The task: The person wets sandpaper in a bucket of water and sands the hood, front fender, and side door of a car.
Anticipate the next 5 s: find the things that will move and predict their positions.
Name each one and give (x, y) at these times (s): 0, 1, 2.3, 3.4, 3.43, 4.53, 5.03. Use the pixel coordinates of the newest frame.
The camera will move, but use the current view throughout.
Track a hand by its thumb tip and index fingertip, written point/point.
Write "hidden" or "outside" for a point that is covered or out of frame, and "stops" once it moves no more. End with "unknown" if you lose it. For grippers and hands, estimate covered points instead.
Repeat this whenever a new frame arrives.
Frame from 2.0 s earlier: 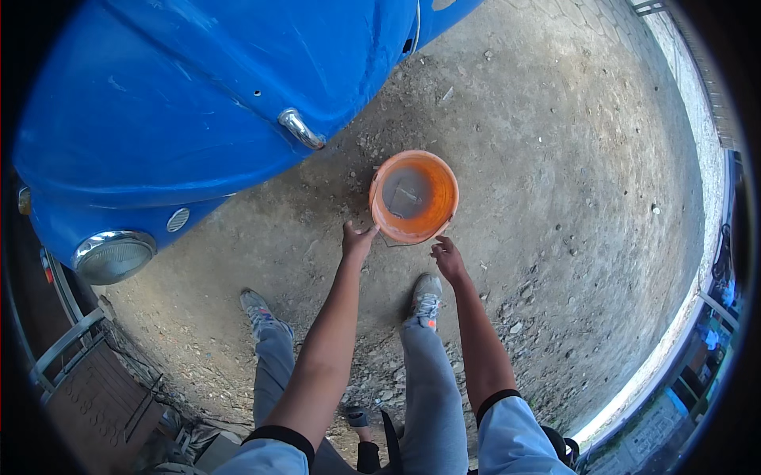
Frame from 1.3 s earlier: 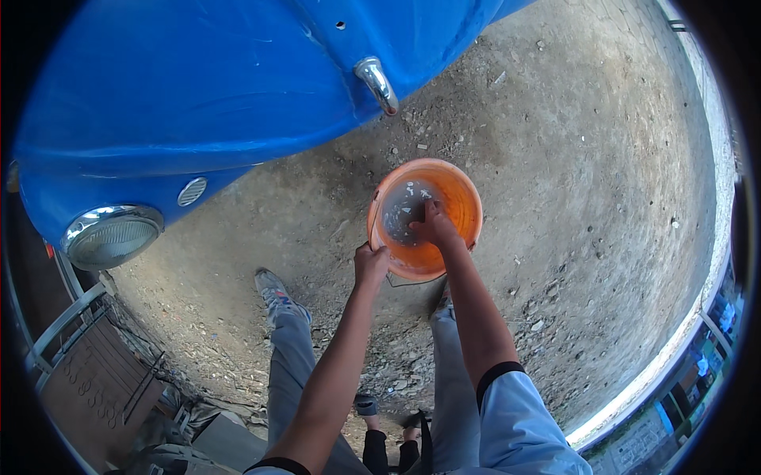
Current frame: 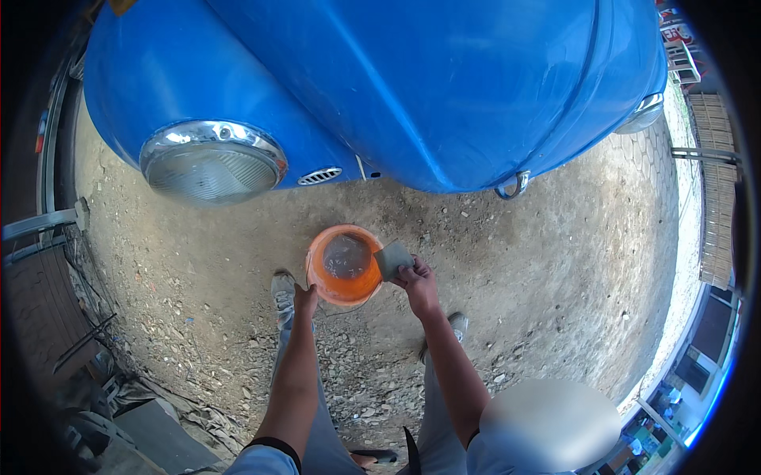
gray sandpaper sheet: (394, 261) outside hidden hidden hidden outside outside
left hand: (310, 283)/(296, 283) outside outside outside outside outside outside
right hand: (400, 265)/(398, 258) outside unknown

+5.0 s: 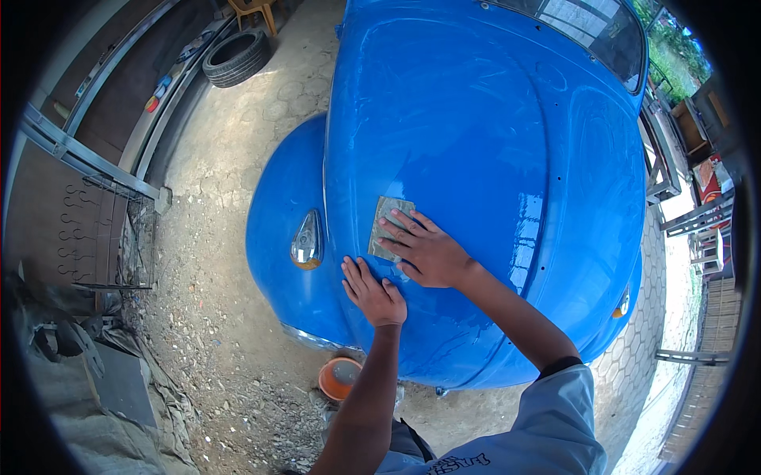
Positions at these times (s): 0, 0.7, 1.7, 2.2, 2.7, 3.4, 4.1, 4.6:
gray sandpaper sheet: (391, 228) (378, 232) (349, 164) (358, 103) (353, 132) (401, 100) (404, 151) (426, 146)
left hand: (383, 277)/(355, 258) (376, 278)/(352, 256) (322, 240)/(316, 217) (328, 240)/(321, 217) (326, 241)/(319, 218) (325, 241)/(319, 219) (360, 175)/(345, 154) (365, 173)/(344, 154)
right hand: (397, 261)/(380, 229) (373, 236)/(379, 199) (346, 175)/(355, 145) (351, 123)/(354, 96) (350, 146)/(354, 119) (394, 117)/(405, 92) (416, 174)/(407, 143) (432, 166)/(433, 138)

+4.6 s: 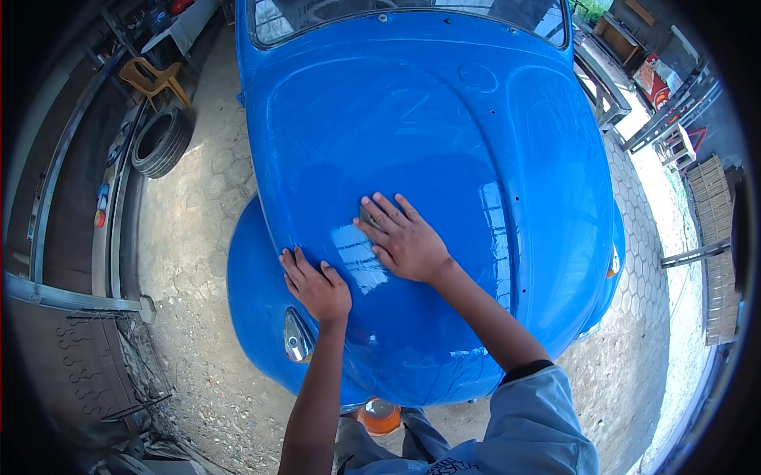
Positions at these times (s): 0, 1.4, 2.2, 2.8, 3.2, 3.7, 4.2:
gray sandpaper sheet: (371, 217) (460, 150) (395, 204) (372, 212) (393, 113) (436, 112) (458, 144)
right hand: (384, 236)/(374, 205) (453, 177)/(440, 151) (413, 226)/(396, 198) (393, 223)/(369, 199) (381, 141)/(386, 111) (430, 135)/(423, 104) (454, 170)/(438, 141)

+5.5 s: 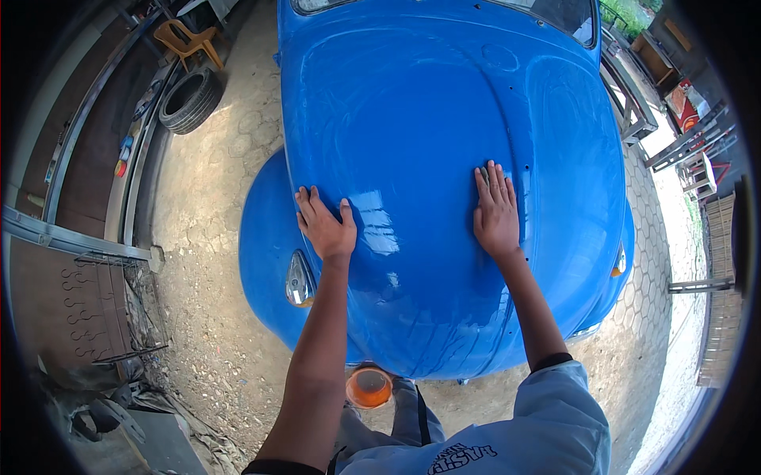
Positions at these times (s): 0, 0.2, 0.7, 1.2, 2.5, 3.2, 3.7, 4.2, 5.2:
gray sandpaper sheet: (485, 182) (383, 263) (440, 366) (375, 412) hidden (358, 414) (359, 419) (385, 415) (345, 297)
left hand: (337, 200)/(310, 187) (326, 225)/(306, 210) (308, 411)/(313, 402) (319, 419)/(323, 412) (364, 395)/(363, 394) (352, 418)/(346, 405) (350, 422)/(350, 414) (375, 419)/(371, 413) (387, 373)/(382, 363)
right hand: (475, 209)/(465, 178) (395, 279)/(380, 253) (442, 372)/(438, 351) (377, 406)/(375, 399) (360, 393)/(363, 386) (354, 420)/(359, 414) (361, 424)/(360, 413) (383, 413)/(381, 405) (382, 308)/(358, 309)

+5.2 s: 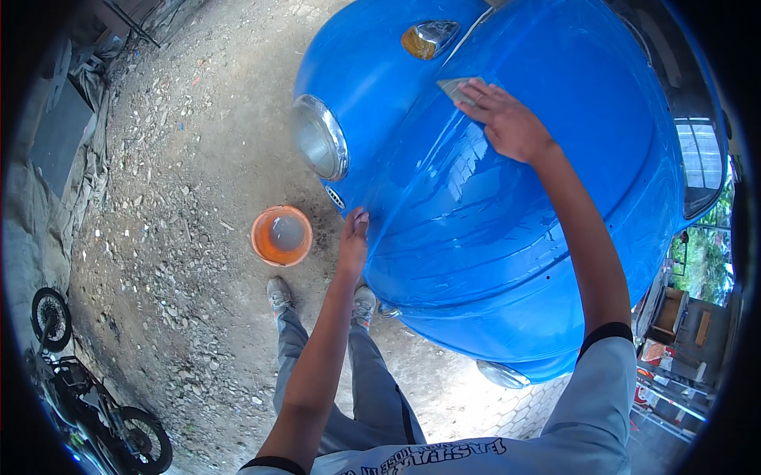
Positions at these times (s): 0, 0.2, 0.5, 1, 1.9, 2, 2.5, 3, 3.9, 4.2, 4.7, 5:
gray sandpaper sheet: (460, 91) (461, 108) (483, 91) (409, 135) (476, 53) (471, 57) (483, 36) (483, 30) (529, 47) (580, 39) (512, 100) (486, 124)
left hand: (365, 214)/(362, 206) (363, 210)/(360, 204) (368, 211)/(367, 203) (356, 202)/(360, 199) (369, 71)/(349, 59) (369, 73)/(348, 61) unknown
right hand: (471, 139)/(450, 115) (462, 161)/(456, 123) (501, 143)/(481, 116) (439, 158)/(415, 148) (480, 91)/(467, 62) (490, 77)/(471, 57) (491, 61)/(477, 45) (470, 43)/(458, 20) (526, 75)/(513, 46) (567, 52)/(563, 32) (505, 136)/(492, 105) (474, 145)/(471, 113)

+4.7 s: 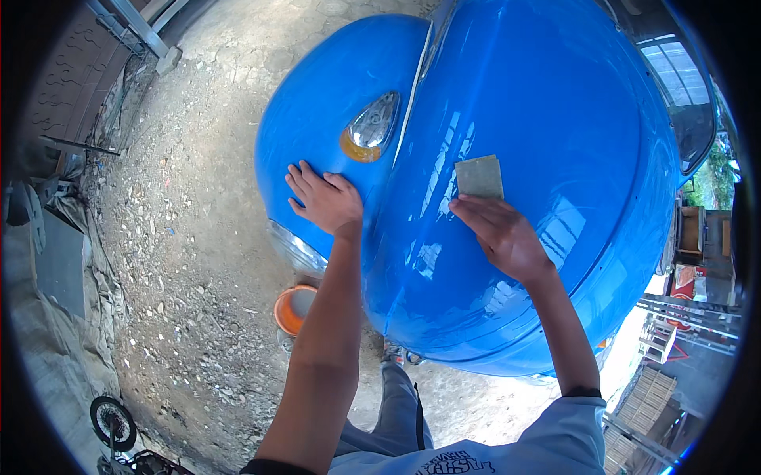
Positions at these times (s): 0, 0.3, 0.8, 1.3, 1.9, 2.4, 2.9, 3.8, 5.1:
orange plastic bucket: (296, 310) (296, 310) (296, 310) (296, 310) (296, 310) (296, 310) (296, 310) (313, 309) (221, 288)
gray sandpaper sheet: (479, 180) (457, 211) (440, 295) hidden hidden (496, 327) (479, 349) (349, 351) hidden
left hand: (326, 175)/(299, 164) (296, 266)/(285, 250) (335, 326)/(333, 310) (402, 285)/(390, 256) (405, 283)/(389, 253) (402, 280)/(387, 249) (404, 280)/(384, 250) (295, 328)/(279, 333) (192, 309)/(195, 314)
right hand: (478, 225)/(458, 200) (450, 234)/(438, 204) (459, 298)/(441, 292) (459, 333)/(446, 321) (508, 332)/(499, 321) (511, 332)/(500, 325) (482, 358)/(478, 348) (348, 351)/(346, 345) (225, 287)/(224, 280)

